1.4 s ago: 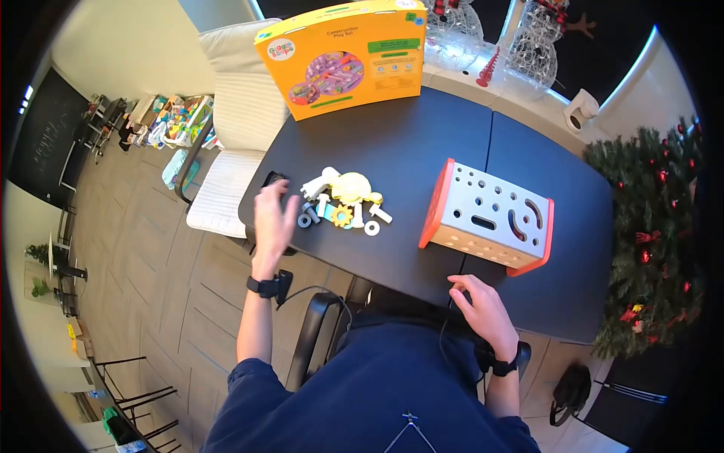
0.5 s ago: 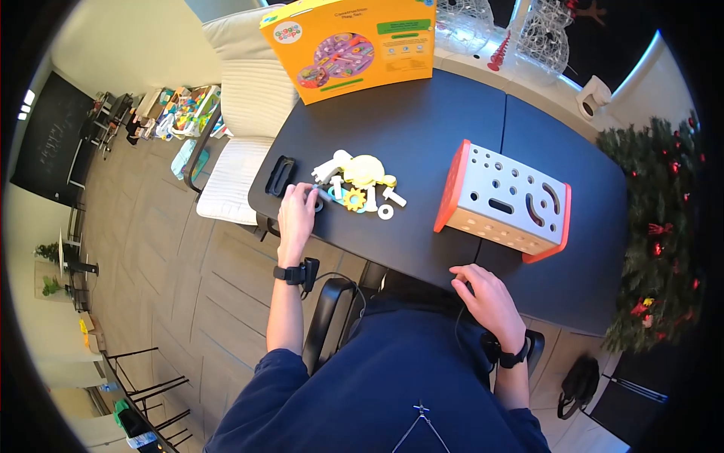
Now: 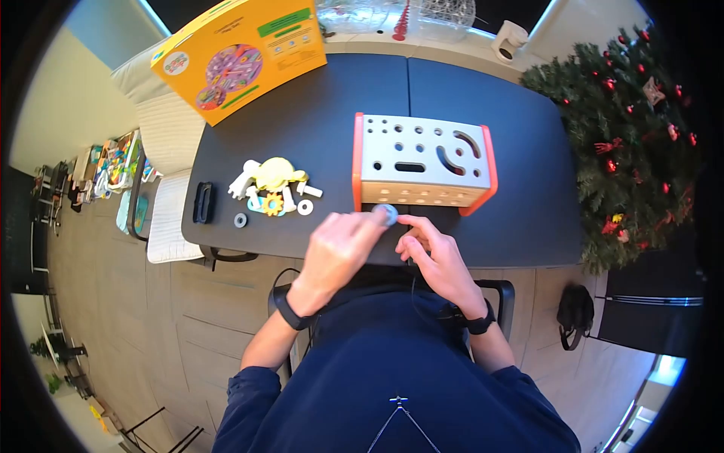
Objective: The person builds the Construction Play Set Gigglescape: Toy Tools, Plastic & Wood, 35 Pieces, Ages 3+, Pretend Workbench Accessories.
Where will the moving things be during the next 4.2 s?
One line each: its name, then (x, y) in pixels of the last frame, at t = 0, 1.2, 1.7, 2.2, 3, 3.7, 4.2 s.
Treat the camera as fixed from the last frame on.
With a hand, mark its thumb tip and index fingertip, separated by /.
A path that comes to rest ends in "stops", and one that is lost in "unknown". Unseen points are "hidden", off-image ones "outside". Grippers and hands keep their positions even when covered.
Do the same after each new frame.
wooden toy toolbox with red ends: (423, 163) (423, 163) (421, 164) (423, 165) (386, 175) (399, 205) (392, 198)
gray toy bolt: (387, 214) (445, 204) (446, 196) (448, 197) (456, 218) (444, 218) (421, 218)
left hand: (378, 230)/(384, 212) (429, 241)/(436, 219) (422, 243)/(428, 229) (407, 235)/(411, 224) (385, 205)/(384, 184) (406, 201)/(379, 156) (403, 180)/(366, 166)
right hand: (404, 240)/(400, 224) (446, 218)/(465, 189) (448, 203)/(458, 175) (451, 201)/(461, 179) (461, 221)/(459, 204) (455, 209)/(430, 216) (433, 205)/(416, 226)

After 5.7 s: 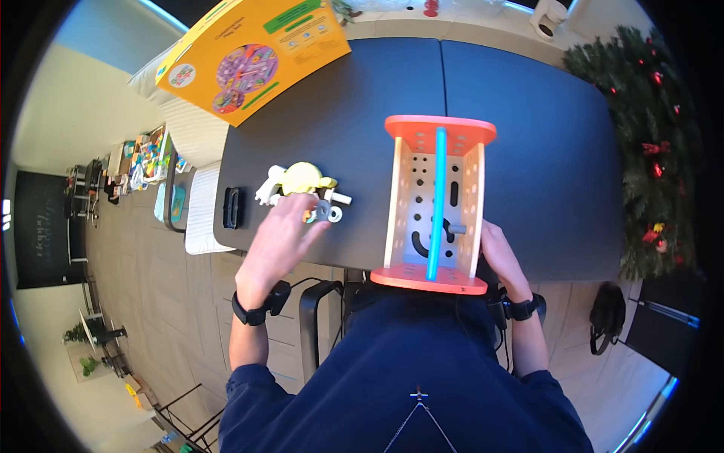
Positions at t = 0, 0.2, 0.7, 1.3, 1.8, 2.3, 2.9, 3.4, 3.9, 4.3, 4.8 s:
gray toy bolt: (458, 229) (457, 229) (459, 229) (464, 228) (468, 229) (465, 229) (467, 228) (466, 229) (472, 230) (475, 231) (479, 230)
gray toy nut: (322, 211) (396, 218) (442, 221) (453, 225) (454, 226) (454, 227) (455, 226) (453, 228) (454, 223) (462, 226) (466, 228)
left hand: (324, 224)/(313, 205) (392, 232)/(392, 207) (427, 227)/(432, 213) (445, 232)/(447, 219) (443, 240)/(457, 220) (450, 239)/(456, 220) (449, 239)/(455, 218) (448, 237)/(445, 221) (445, 228)/(438, 216) (456, 235)/(456, 222) (458, 236)/(455, 221)
right hand: (478, 215)/(459, 223) (479, 217)/(463, 219) (478, 232)/(475, 225) (479, 236)/(479, 227) (481, 237)/(482, 227) (479, 237)/(481, 228) (481, 237)/(481, 226) stops

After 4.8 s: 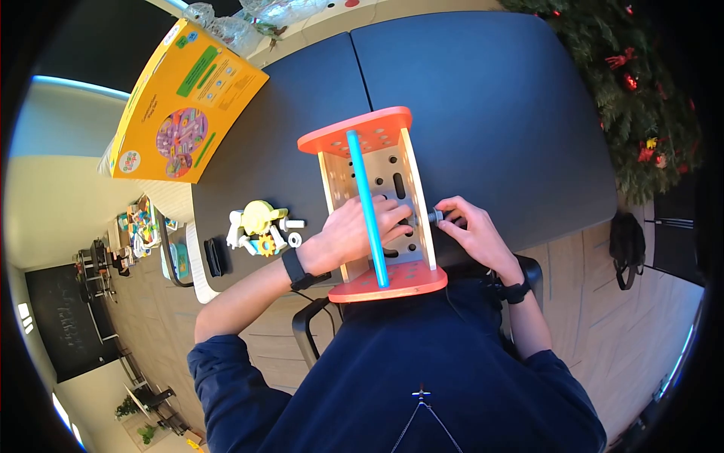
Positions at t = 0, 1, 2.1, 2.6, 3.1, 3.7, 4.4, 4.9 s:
right hand: (441, 223)/(439, 209) (442, 228)/(439, 211) (437, 215)/(437, 213) (439, 213)/(436, 216) (436, 211)/(434, 216) (441, 213)/(441, 219) (438, 218)/(433, 214) (432, 211)/(431, 216)

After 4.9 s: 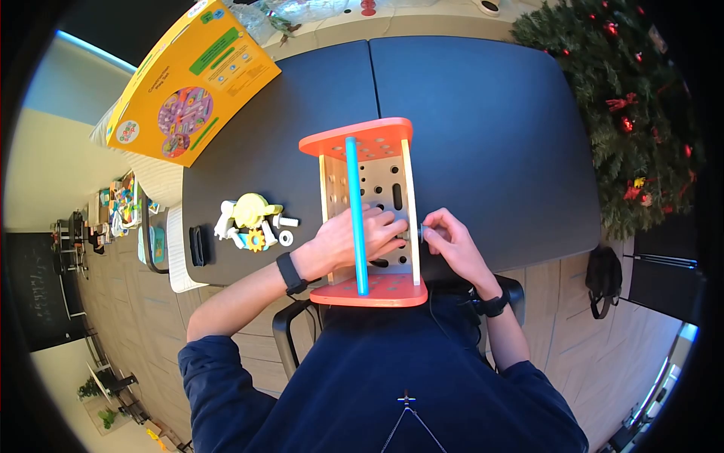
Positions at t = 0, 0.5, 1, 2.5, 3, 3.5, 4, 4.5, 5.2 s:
right hand: (426, 225)/(424, 230) (426, 224)/(423, 224) (428, 230)/(427, 227) (421, 236)/(424, 234) (422, 230)/(423, 233) (421, 226)/(420, 232) (420, 225)/(422, 223) (420, 228)/(423, 222) (405, 251)/(413, 215)

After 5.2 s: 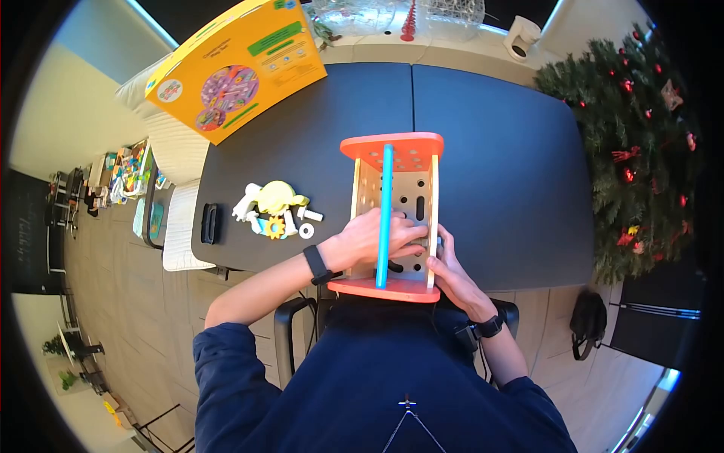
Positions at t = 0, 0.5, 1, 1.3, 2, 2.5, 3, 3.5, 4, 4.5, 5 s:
wooden toy toolbox with red ends: (391, 217) (430, 175) (418, 176) stops
gray toy bolt: (439, 240) (482, 194) (441, 206) hidden hidden hidden hidden hidden hidden (437, 216) (437, 216)
orange toy gear: (275, 226) (275, 226) (275, 226) (275, 226) (277, 222) (277, 221) (286, 231) (288, 232) (290, 234) stops
left hand: (419, 249)/(417, 234) (350, 224)/(356, 205) (330, 266)/(335, 256) (297, 248)/(298, 238) (292, 238)/(288, 221) (288, 237)/(287, 221) (287, 239)/(290, 223) (285, 238)/(292, 223) (287, 238)/(293, 225) (297, 242)/(296, 222) (288, 243)/(283, 221)
right hand: (425, 254)/(432, 226) (451, 223)/(484, 172) (451, 218)/(423, 202) (448, 217)/(421, 206) (436, 232)/(420, 210) unknown

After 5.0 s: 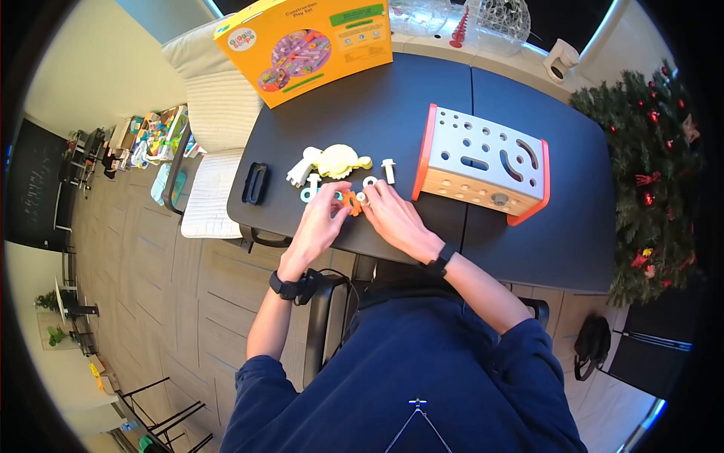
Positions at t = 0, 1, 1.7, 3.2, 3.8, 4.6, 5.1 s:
orange toy gear: (353, 204) (448, 217) (465, 209) (468, 195) (465, 192) (474, 196) (474, 196)
white toy bolt: (362, 198) (457, 223) (469, 204) (470, 200) (468, 198) (474, 204) (474, 204)
white toy bolt: (389, 170) (389, 170) (389, 170) (389, 170) (389, 170) (377, 180) (406, 149)
left hand: (349, 208)/(348, 185) (438, 226)/(454, 209) (456, 216)/(475, 171) (468, 201)/(461, 169) (467, 202)/(460, 169) (362, 177)/(372, 168) (400, 161)/(391, 144)
right hand: (366, 207)/(370, 193) (456, 228)/(456, 206) (463, 218)/(464, 200) (469, 208)/(466, 186) (490, 228)/(480, 211) (449, 244)/(439, 244) (452, 240)/(444, 241)

